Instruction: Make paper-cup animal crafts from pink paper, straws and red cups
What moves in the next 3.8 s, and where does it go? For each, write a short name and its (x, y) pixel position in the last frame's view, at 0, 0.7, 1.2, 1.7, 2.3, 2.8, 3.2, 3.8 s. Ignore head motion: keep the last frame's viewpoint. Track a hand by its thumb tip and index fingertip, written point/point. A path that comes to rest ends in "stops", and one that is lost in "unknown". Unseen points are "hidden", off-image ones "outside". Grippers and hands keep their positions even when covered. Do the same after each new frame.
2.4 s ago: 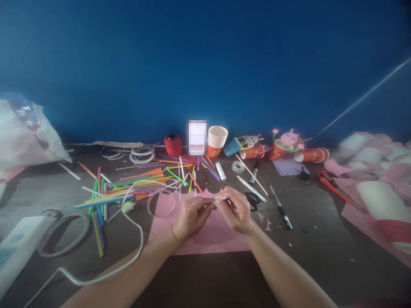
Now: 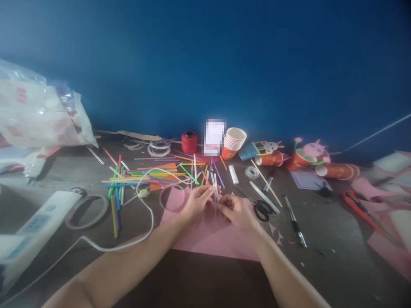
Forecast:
bunch of translucent white straws: (215, 193) (221, 201) (225, 209) (223, 215) (223, 213) (218, 204) (211, 194) (211, 198)
left hand: (216, 188)/(220, 191) (225, 200)/(225, 207) (229, 208)/(228, 216) (230, 209)/(229, 220) (230, 208)/(229, 217) (222, 197)/(224, 200) (215, 188)/(217, 189) (208, 187)/(212, 190)
right hand: (219, 206)/(222, 210) (228, 196)/(225, 196) (226, 198)/(226, 202) (226, 199)/(230, 206) (226, 195)/(229, 203) (224, 195)/(223, 196) (214, 205)/(218, 218) (218, 217)/(217, 221)

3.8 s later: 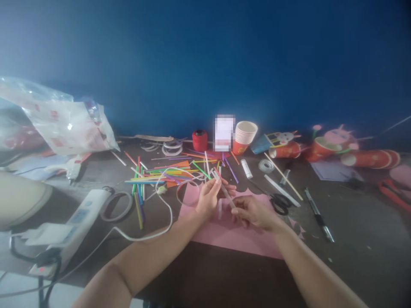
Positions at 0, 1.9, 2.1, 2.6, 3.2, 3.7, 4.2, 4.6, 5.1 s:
bunch of translucent white straws: (225, 191) (219, 251) (219, 251) (220, 249) (226, 236) (232, 197) (230, 196) stops
left hand: (221, 179)/(225, 183) (230, 253)/(230, 266) (229, 253)/(231, 265) (230, 250)/(232, 265) (239, 220)/(242, 234) (227, 181)/(233, 183) (225, 182)/(232, 182) stops
right hand: (232, 208)/(232, 213) (198, 184)/(202, 181) (204, 190)/(209, 189) (205, 185)/(204, 185) (257, 206)/(249, 197) (251, 227)/(241, 206) (247, 220)/(235, 203) (249, 218)/(237, 200) (246, 216)/(234, 200)

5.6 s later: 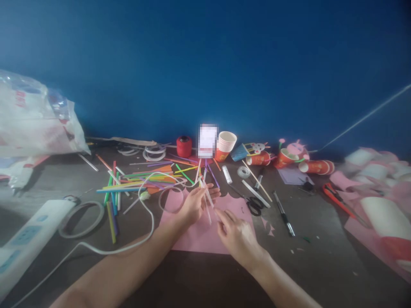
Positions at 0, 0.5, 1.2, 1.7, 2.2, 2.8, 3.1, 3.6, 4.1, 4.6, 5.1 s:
bunch of translucent white straws: (207, 197) (207, 195) (211, 202) (210, 204) (210, 203) (211, 203) (211, 203) (208, 205) (214, 218) (214, 222) (214, 222)
left hand: (207, 186)/(212, 185) (206, 185)/(213, 185) (210, 190)/(219, 190) (211, 191)/(218, 193) (210, 190)/(219, 191) (209, 189)/(219, 191) (209, 190)/(217, 194) (207, 188)/(213, 195) (223, 203)/(226, 215) (224, 205)/(228, 216) (224, 206)/(225, 217)
right hand: (223, 223)/(214, 211) (216, 212)/(221, 216) (208, 212)/(210, 229) (210, 211)/(209, 235) (211, 211)/(211, 234) (211, 213)/(210, 230) (211, 212)/(210, 229) (215, 209)/(217, 219) (222, 199)/(220, 206) (224, 200)/(222, 208) (223, 198)/(224, 209)

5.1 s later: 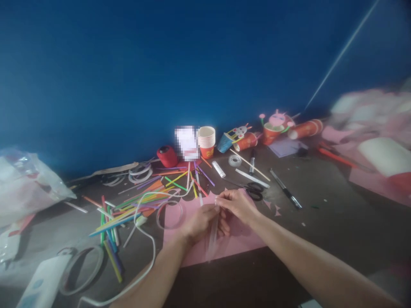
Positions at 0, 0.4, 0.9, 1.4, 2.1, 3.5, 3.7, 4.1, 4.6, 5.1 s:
bunch of translucent white straws: (214, 227) (219, 218) (219, 220) (215, 223) (213, 224) (215, 221) (216, 226) (218, 225) (218, 221) (217, 209)
left hand: (221, 206)/(225, 217) (226, 213)/(232, 215) (220, 203)/(231, 212) (223, 202)/(226, 212) (222, 204)/(226, 212) (223, 202)/(227, 211) (224, 203)/(230, 213) (224, 202)/(230, 212) (225, 202)/(227, 210) (220, 201)/(222, 208)
right hand: (216, 199)/(221, 208) (221, 191)/(227, 197) (222, 193)/(228, 199) (217, 198)/(224, 206) (215, 199)/(219, 205) (219, 197)/(223, 203) stops

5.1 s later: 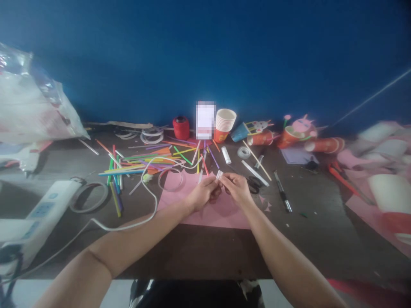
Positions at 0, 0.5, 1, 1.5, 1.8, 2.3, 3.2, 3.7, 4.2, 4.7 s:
bunch of translucent white straws: (215, 186) (216, 186) (214, 190) (217, 188) (216, 184) (211, 180) (210, 177) (212, 178) (213, 179) (208, 183)
small clear tape roll: (243, 152) (243, 152) (243, 152) (243, 152) (243, 152) (242, 152) (223, 186) (222, 186) (221, 185) (222, 176)
left hand: (221, 180)/(220, 187) (223, 181)/(221, 191) (224, 182)/(222, 193) (225, 181)/(222, 191) (222, 179)/(221, 189) (215, 176)/(215, 183) (213, 174)/(216, 182) (215, 175)/(218, 183) (216, 176)/(218, 184) (208, 171)/(212, 174)
right hand: (221, 176)/(221, 184) (220, 176)/(222, 186) (219, 177)/(221, 186) (221, 175)/(223, 184) (220, 175)/(219, 183) (240, 156)/(242, 152) (230, 189)/(220, 185) (226, 187)/(222, 194) (223, 183)/(220, 192) (221, 182)/(224, 170)

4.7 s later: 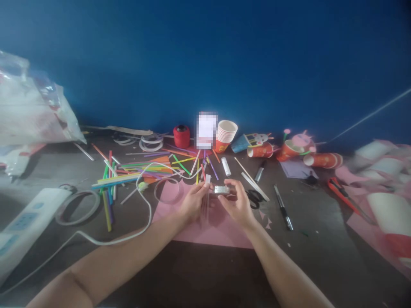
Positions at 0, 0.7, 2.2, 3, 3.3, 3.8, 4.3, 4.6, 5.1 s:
small clear tape roll: (222, 190) (222, 190) (219, 181) (221, 195) (220, 200) (219, 198) (214, 203) (216, 199) (218, 197)
right hand: (222, 197)/(225, 183) (228, 186)/(225, 177) (224, 191)/(225, 194) (223, 195)/(223, 188) (221, 205)/(224, 198) (223, 199)/(224, 194) (216, 208)/(213, 199) (221, 198)/(224, 194) (223, 194)/(221, 187)

